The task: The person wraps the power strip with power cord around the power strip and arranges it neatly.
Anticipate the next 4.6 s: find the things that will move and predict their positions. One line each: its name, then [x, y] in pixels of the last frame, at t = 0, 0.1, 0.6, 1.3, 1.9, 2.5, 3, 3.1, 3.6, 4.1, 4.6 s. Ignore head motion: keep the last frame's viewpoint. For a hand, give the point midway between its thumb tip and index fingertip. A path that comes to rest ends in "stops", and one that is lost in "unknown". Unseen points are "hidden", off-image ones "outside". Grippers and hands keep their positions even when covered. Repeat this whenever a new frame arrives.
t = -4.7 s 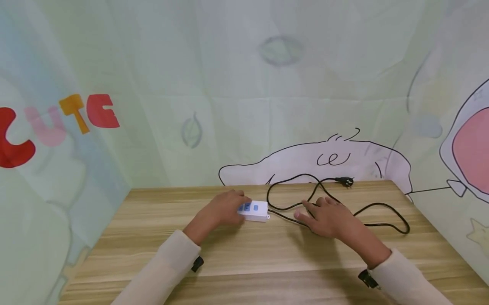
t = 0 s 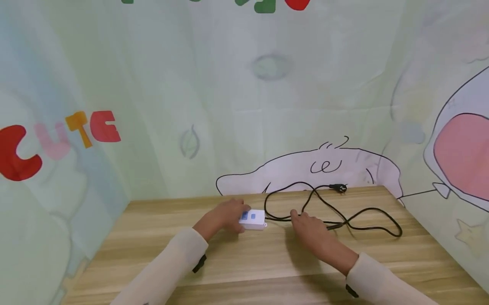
white power strip with black cord: [248, 219] [246, 219] [246, 221] [245, 213] [245, 213] [244, 215] [248, 212] [251, 211] [258, 207] [256, 207] [257, 215]
left hand: [238, 218] [238, 219] [238, 221] [237, 215] [234, 215] [234, 218] [240, 216] [243, 214] [250, 213] [249, 213] [244, 221]
right hand: [286, 219] [284, 219] [285, 217] [285, 214] [284, 212] [284, 215] [289, 217] [288, 218] [274, 225] [264, 230] [259, 229]

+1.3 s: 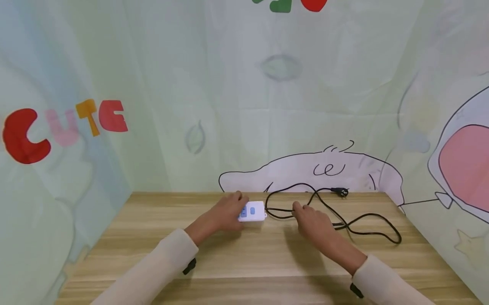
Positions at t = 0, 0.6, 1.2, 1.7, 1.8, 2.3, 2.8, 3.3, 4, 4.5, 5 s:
white power strip with black cord: [247, 211] [247, 211] [245, 212] [250, 210] [252, 209] [260, 205] [258, 205] [259, 213] [257, 221] [260, 222] [262, 218]
left hand: [238, 212] [236, 212] [235, 214] [242, 213] [245, 211] [252, 211] [251, 211] [245, 218] [247, 221] [249, 218] [253, 217]
right hand: [286, 214] [286, 211] [285, 214] [290, 217] [290, 218] [275, 224] [265, 229] [261, 227] [264, 221] [269, 212] [271, 203]

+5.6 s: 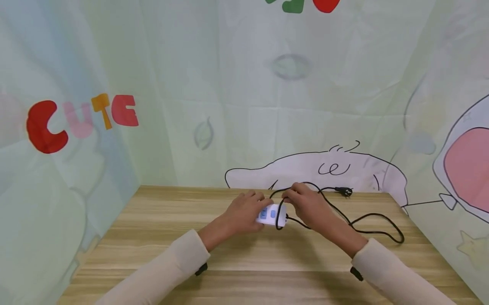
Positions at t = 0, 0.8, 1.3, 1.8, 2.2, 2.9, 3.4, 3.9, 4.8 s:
white power strip with black cord: [267, 214] [268, 213] [269, 209] [270, 204] [269, 198] [270, 193] [266, 186] [262, 184] [257, 190]
left hand: [259, 213] [258, 210] [261, 207] [263, 204] [262, 199] [262, 194] [258, 188] [254, 185] [246, 192]
right hand: [276, 199] [275, 193] [273, 194] [269, 204] [266, 206] [266, 204] [259, 206] [255, 216] [263, 219]

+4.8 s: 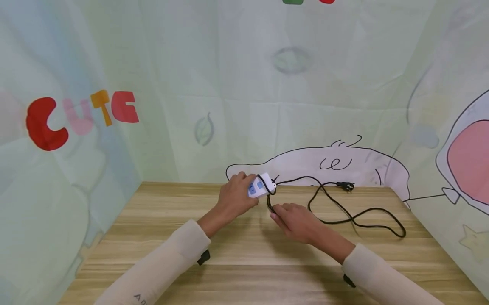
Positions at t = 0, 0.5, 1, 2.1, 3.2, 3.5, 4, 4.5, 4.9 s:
white power strip with black cord: [258, 186] [257, 200] [264, 215] [271, 210] [270, 195] [267, 191] [257, 189] [255, 193] [256, 197]
left hand: [247, 188] [246, 200] [253, 212] [263, 209] [263, 197] [260, 193] [248, 191] [245, 196] [245, 199]
right hand: [265, 215] [263, 210] [264, 209] [269, 194] [262, 209] [267, 211] [265, 212] [265, 212] [265, 216]

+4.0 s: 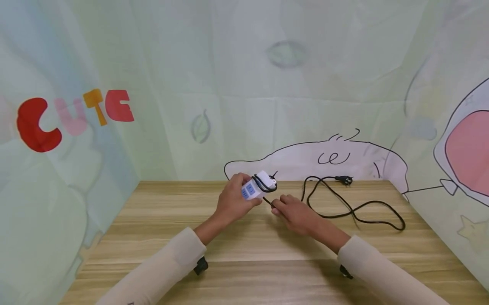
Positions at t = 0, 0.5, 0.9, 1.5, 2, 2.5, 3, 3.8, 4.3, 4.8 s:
white power strip with black cord: [255, 186] [254, 190] [255, 194] [260, 203] [266, 213] [267, 210] [268, 208] [274, 203] [274, 200] [273, 191]
left hand: [247, 188] [243, 193] [244, 196] [249, 204] [255, 210] [257, 209] [257, 208] [264, 204] [265, 200] [263, 191]
right hand: [265, 208] [264, 209] [264, 212] [263, 210] [260, 207] [265, 195] [265, 191] [274, 187] [271, 192] [266, 197]

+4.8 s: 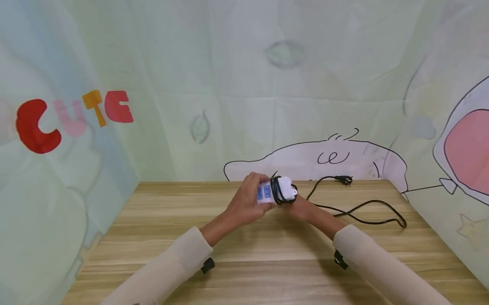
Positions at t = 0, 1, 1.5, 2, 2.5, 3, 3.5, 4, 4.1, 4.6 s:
white power strip with black cord: [273, 191] [264, 184] [259, 186] [256, 188] [256, 191] [260, 195] [264, 197] [266, 208] [266, 213] [268, 218]
left hand: [262, 191] [252, 186] [246, 188] [243, 190] [243, 192] [248, 195] [253, 197] [256, 207] [255, 210] [256, 215]
right hand: [265, 197] [257, 197] [257, 204] [255, 208] [259, 207] [262, 207] [260, 208] [260, 202] [262, 200] [263, 198]

